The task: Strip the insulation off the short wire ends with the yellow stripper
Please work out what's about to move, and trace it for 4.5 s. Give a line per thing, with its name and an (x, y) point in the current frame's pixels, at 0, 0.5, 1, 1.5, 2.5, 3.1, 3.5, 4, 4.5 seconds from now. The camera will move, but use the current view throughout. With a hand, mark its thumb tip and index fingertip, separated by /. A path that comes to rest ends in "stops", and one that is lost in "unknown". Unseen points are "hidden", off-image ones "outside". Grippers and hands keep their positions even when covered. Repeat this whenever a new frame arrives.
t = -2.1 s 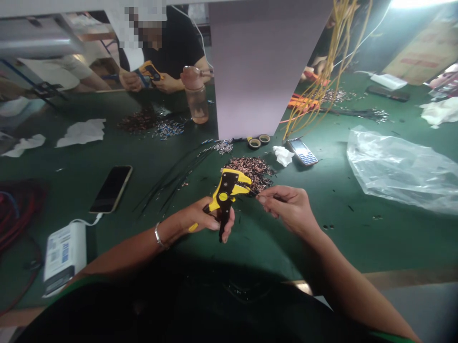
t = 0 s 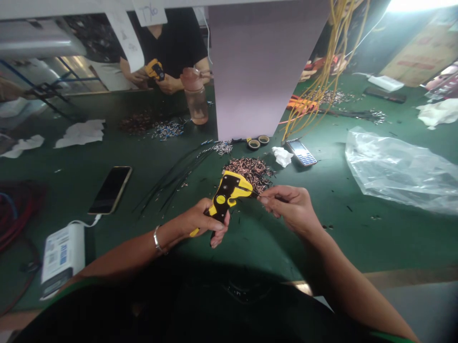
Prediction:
yellow and black wire stripper: (224, 195) (221, 193) (212, 179) (215, 183) (220, 189) (227, 196) (235, 207) (236, 210) (223, 198)
short black wire piece: (260, 195) (256, 195) (245, 201) (236, 214) (249, 200) (243, 202) stops
left hand: (225, 231)/(226, 226) (223, 227)/(226, 219) (221, 212)/(224, 201) (224, 214)/(226, 205) (222, 224)/(231, 209) (223, 228)/(235, 212) (219, 219)/(230, 196) (221, 223)/(231, 205) (218, 233)/(236, 219)
right hand: (260, 200)/(260, 201) (259, 200)/(258, 200) (251, 207)/(252, 210) (241, 218)/(241, 223) (254, 201)/(253, 207) (247, 206)/(245, 212) (243, 209)/(244, 215) (242, 211)/(241, 215) (249, 208)/(240, 210)

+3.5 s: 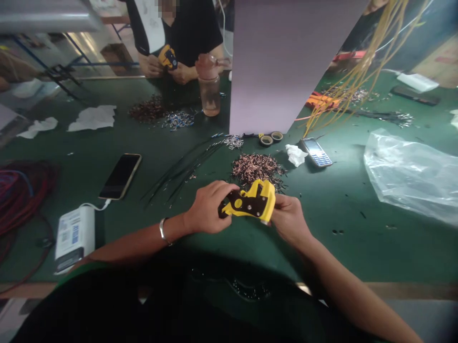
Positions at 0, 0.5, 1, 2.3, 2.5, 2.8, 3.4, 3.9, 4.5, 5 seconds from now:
yellow and black wire stripper: (245, 203) (245, 206) (235, 193) (244, 209) (237, 196) (236, 193) (246, 211) (244, 205) (242, 199) (239, 197)
left hand: (227, 213)/(240, 192) (229, 217)/(240, 200) (228, 227)/(246, 215) (229, 217)/(242, 201) (230, 220)/(242, 211) (233, 223)/(244, 210) (229, 217)/(243, 201) (230, 220)/(242, 208) (232, 222)/(241, 217) (233, 227)/(242, 220)

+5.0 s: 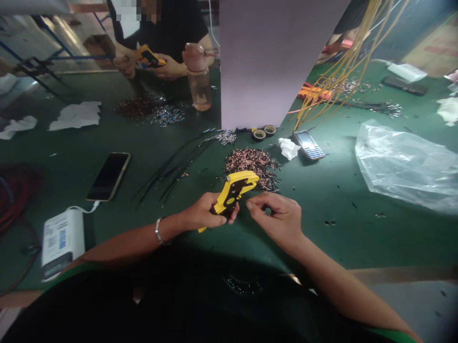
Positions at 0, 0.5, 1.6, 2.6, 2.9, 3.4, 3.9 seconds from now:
yellow and black wire stripper: (231, 193) (232, 194) (231, 192) (238, 206) (238, 205) (238, 203) (236, 201)
left hand: (226, 224)/(235, 216) (225, 223)/(233, 216) (227, 222)/(234, 215) (224, 216)/(233, 204) (223, 217)/(232, 206) (224, 216)/(230, 209) (224, 215)/(228, 211)

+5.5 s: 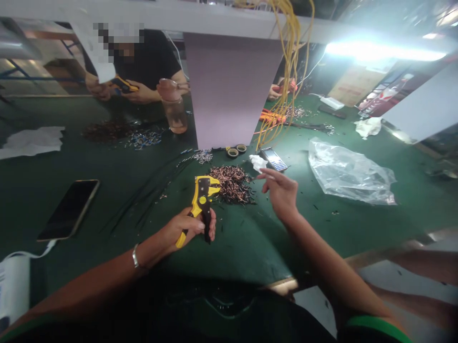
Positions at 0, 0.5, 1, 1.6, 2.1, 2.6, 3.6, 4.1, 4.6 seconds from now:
blue keypad mobile phone: (274, 159) (272, 156) (278, 162) (283, 174) (285, 177) stops
left hand: (203, 229)/(214, 219) (202, 230)/(214, 218) (202, 231)/(214, 218) (199, 226)/(212, 216) (189, 236)/(213, 216) (186, 243)/(218, 215) (190, 245)/(216, 217) (189, 239)/(215, 213) (189, 235)/(214, 211)
right hand: (268, 178)/(259, 171) (270, 163)/(275, 158) (277, 170)/(282, 163) (288, 183)/(285, 180) (232, 207)/(225, 205) (235, 199)/(228, 199) (234, 202)/(229, 203) (237, 207)/(232, 209) unknown

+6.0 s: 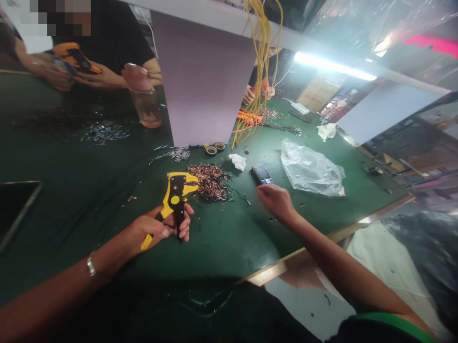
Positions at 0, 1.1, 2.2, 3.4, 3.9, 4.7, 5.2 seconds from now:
yellow and black wire stripper: (175, 200) (176, 201) (176, 200) (173, 178) (177, 169) stops
blue keypad mobile phone: (263, 176) (264, 179) (265, 180) (227, 196) (206, 191) stops
left hand: (165, 236)/(188, 213) (163, 236)/(191, 213) (164, 237)/(191, 213) (169, 212)/(194, 188) (173, 197)/(198, 175) (171, 200)/(198, 176) (170, 200)/(198, 177)
right hand: (257, 191)/(256, 192) (273, 182)/(273, 183) (271, 181)/(271, 183) (223, 211)/(233, 195) (217, 200)/(214, 193) stops

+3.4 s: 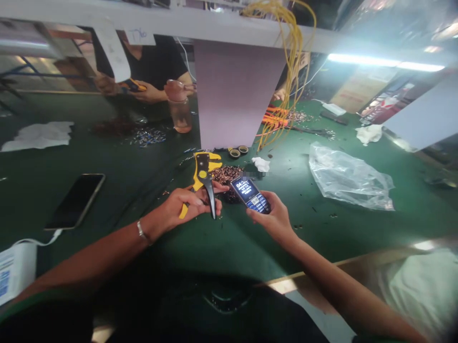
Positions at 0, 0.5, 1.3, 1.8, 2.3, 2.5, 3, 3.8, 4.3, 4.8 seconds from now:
blue keypad mobile phone: (250, 195) (232, 190) (233, 193) (231, 193) (233, 193) (231, 193) (233, 192) stops
left hand: (199, 205)/(221, 186) (202, 193)/(224, 174) (200, 195)/(224, 176) (199, 195)/(224, 176) (199, 195)/(224, 176) (200, 195)/(224, 176) (199, 195)/(224, 175) (200, 197)/(226, 176) stops
right hand: (246, 210)/(256, 196) (240, 199)/(238, 192) (239, 198)/(236, 193) (239, 197)/(236, 193) (239, 198)/(237, 193) (237, 202)/(235, 193) stops

